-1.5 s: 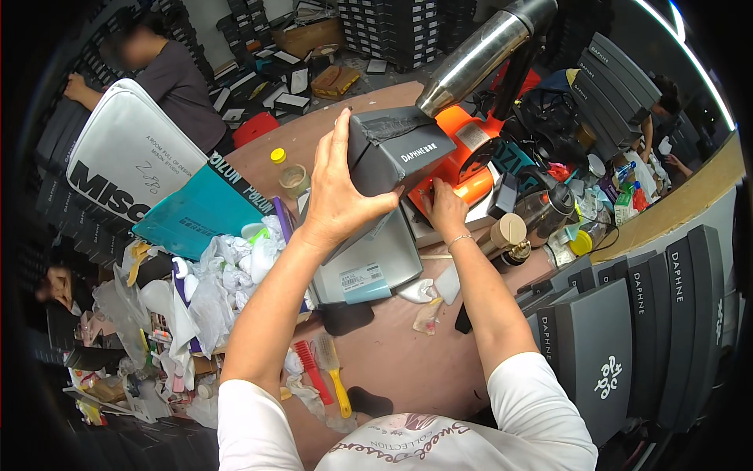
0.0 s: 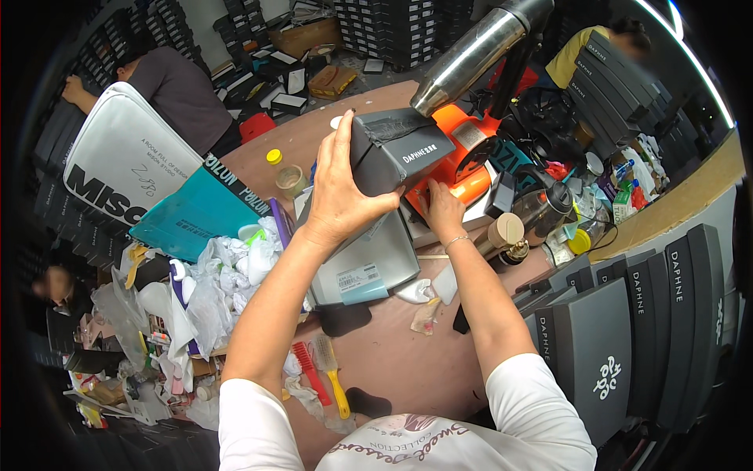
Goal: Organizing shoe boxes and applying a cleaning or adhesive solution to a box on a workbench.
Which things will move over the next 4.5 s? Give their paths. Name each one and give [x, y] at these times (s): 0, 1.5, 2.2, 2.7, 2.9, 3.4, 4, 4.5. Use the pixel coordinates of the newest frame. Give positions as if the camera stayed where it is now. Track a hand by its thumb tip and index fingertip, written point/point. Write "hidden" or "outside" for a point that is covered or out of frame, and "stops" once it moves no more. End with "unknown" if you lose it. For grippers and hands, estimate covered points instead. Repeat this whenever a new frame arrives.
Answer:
dark grey DAPHNE shoe box: [394, 151] [276, 462] outside outside outside outside stops
strip of dark tape: [394, 126] [268, 458] outside outside outside outside outside outside
left hand: [391, 191]/[347, 108] outside outside outside outside outside outside outside
right hand: [421, 195]/[430, 183] [297, 454]/[285, 422] outside/[282, 453] outside/[277, 459] outside/[263, 469] outside/[268, 469] stops

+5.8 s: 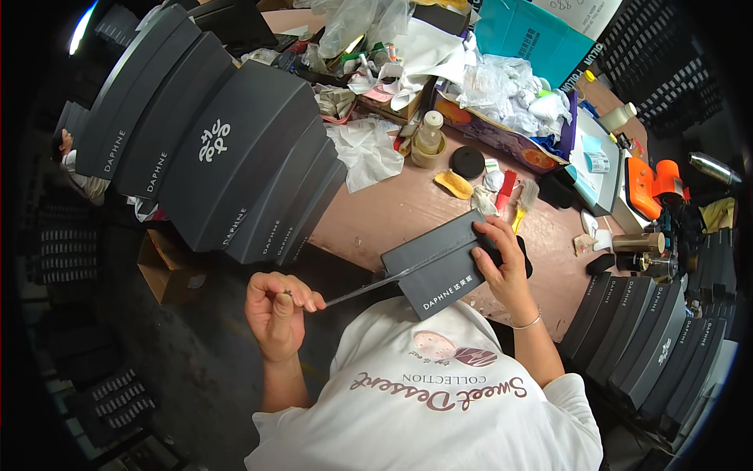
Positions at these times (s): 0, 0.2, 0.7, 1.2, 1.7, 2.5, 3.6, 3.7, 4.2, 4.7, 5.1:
strip of dark tape: [371, 286] [361, 290] [340, 290] hidden hidden hidden [401, 295] [396, 295] [368, 296] [405, 340] [404, 354]
left hand: [284, 296]/[284, 289] [273, 296]/[274, 290] [241, 289]/[246, 286] [223, 287]/[228, 283] [379, 309]/[366, 289] [399, 284]/[397, 294] [395, 289]/[396, 299] [389, 288]/[390, 298] [351, 274]/[366, 269] [392, 358]/[399, 338] [392, 362]/[397, 347]
right hand: [475, 252]/[478, 226] [475, 252]/[478, 226] [475, 251]/[477, 224] [478, 249]/[480, 223] [480, 244]/[481, 219] [477, 246]/[478, 222] [480, 249]/[483, 224] [483, 248]/[487, 224] [530, 280]/[531, 258] [392, 351]/[392, 344] [409, 359]/[408, 361]

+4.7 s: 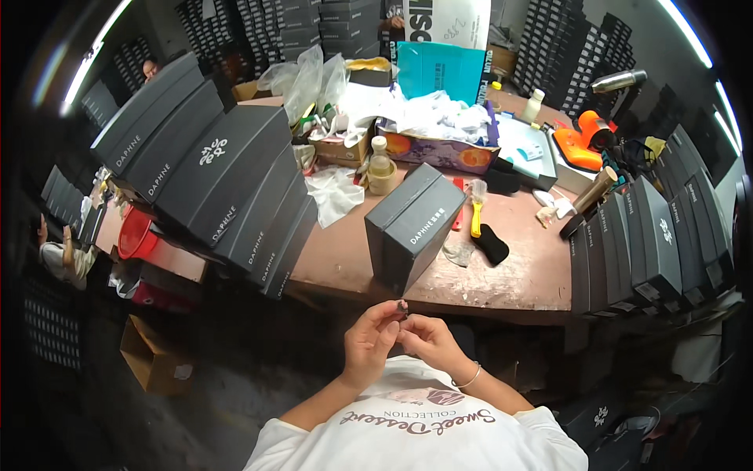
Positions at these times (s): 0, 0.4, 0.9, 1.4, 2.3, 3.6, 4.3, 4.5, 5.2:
strip of dark tape: [404, 312] [407, 330] [390, 321] [460, 292] [425, 327] [514, 393] hidden hidden hidden
left hand: [394, 326]/[395, 303] [396, 337]/[396, 316] [382, 333]/[385, 329] [395, 325]/[405, 324] [419, 339]/[419, 329] [441, 336]/[444, 344] [454, 346]/[454, 353] [453, 348]/[454, 355] [448, 350]/[449, 356]
right hand: [395, 338]/[393, 334] [415, 340]/[415, 346] [394, 342]/[397, 330] [461, 307]/[463, 303] [428, 331]/[431, 329] [513, 390]/[512, 393] [496, 408]/[495, 408] [494, 413]/[493, 413] [509, 401]/[507, 404]

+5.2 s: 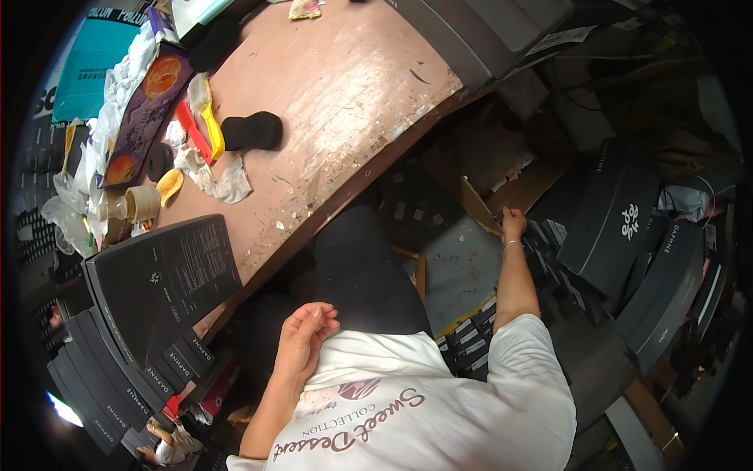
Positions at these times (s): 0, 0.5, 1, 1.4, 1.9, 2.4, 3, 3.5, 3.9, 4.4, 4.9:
dark grey DAPHNE shoe box: [161, 288] [161, 288] [161, 288] [161, 288] [161, 288] [146, 297] [154, 301] [152, 307] [152, 306] [152, 296] [153, 297]
small stained white cloth: [219, 177] [219, 177] [219, 177] [219, 177] [219, 177] [204, 179] [132, 208] [123, 201] [113, 200] [170, 130] [112, 204]
small clear plastic bottle: [113, 206] [113, 206] [113, 206] [113, 206] [113, 206] [113, 206] [113, 206] [113, 206] [123, 216] [140, 138] [123, 218]
left hand: [317, 308]/[328, 309] [322, 306]/[333, 305] [332, 301]/[334, 307] [285, 270]/[321, 262] [196, 357]/[136, 364] [177, 332]/[138, 351] [187, 330]/[144, 359] [185, 341]/[142, 368] [187, 343]/[142, 368] [189, 333]/[141, 357] [190, 329]/[142, 361]
right hand: [503, 207]/[503, 211] [492, 228]/[491, 228] [496, 220]/[504, 220] [360, 248]/[345, 230] [268, 193]/[266, 179] [250, 171]/[251, 162] [120, 187]/[123, 182] [103, 195]/[104, 188] [120, 201]/[108, 195] [160, 102]/[167, 91] [116, 202]/[111, 196]

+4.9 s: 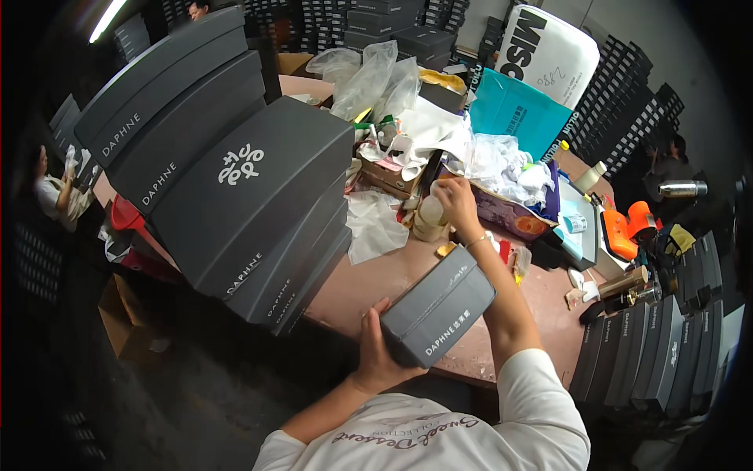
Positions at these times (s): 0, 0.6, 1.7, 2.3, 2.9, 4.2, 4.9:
small stained white cloth: [439, 188] [479, 389] [465, 268] [461, 271] [456, 275] [433, 321] [427, 347]
left hand: [428, 356]/[370, 308] [457, 378]/[433, 346] [452, 373]/[420, 340] [446, 370]/[395, 331] [454, 368]/[392, 329] [453, 368]/[396, 335] [449, 369]/[397, 333]
right hand: [441, 194]/[444, 185] [462, 332]/[463, 322] [455, 292]/[459, 289] [442, 321]/[446, 320] [458, 285]/[460, 276] [435, 341]/[437, 339] [435, 351]/[439, 346]

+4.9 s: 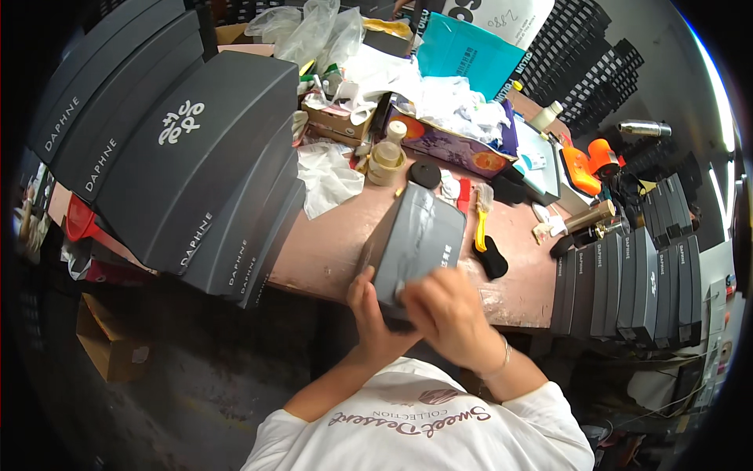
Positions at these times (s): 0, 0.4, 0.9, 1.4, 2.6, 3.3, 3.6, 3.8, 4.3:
dark grey DAPHNE shoe box: [414, 247] [410, 251] [411, 249] [406, 254] [406, 258] [410, 253] [396, 249] [396, 246] [417, 248]
small stained white cloth: [402, 288] [416, 213] [462, 207] [425, 234] [396, 137] [457, 173] [396, 141] [406, 126] [399, 284]
small clear plastic bottle: [388, 148] [388, 148] [388, 148] [388, 148] [386, 153] [431, 145] [384, 157] [391, 152] [389, 147]
left hand: [429, 314]/[366, 280] [424, 316]/[358, 278] [420, 314]/[356, 273] [421, 315]/[357, 274] [422, 332]/[358, 291] [421, 324]/[357, 279] [396, 317]/[333, 254] [390, 308]/[326, 242] [427, 315]/[356, 261]
right hand: [411, 294]/[414, 288] [426, 215]/[428, 211] [467, 191]/[461, 178] [420, 228]/[430, 217] [394, 144]/[397, 125] [469, 156]/[474, 152] [397, 145]/[401, 126] [403, 131]/[403, 122] [416, 300]/[407, 284]

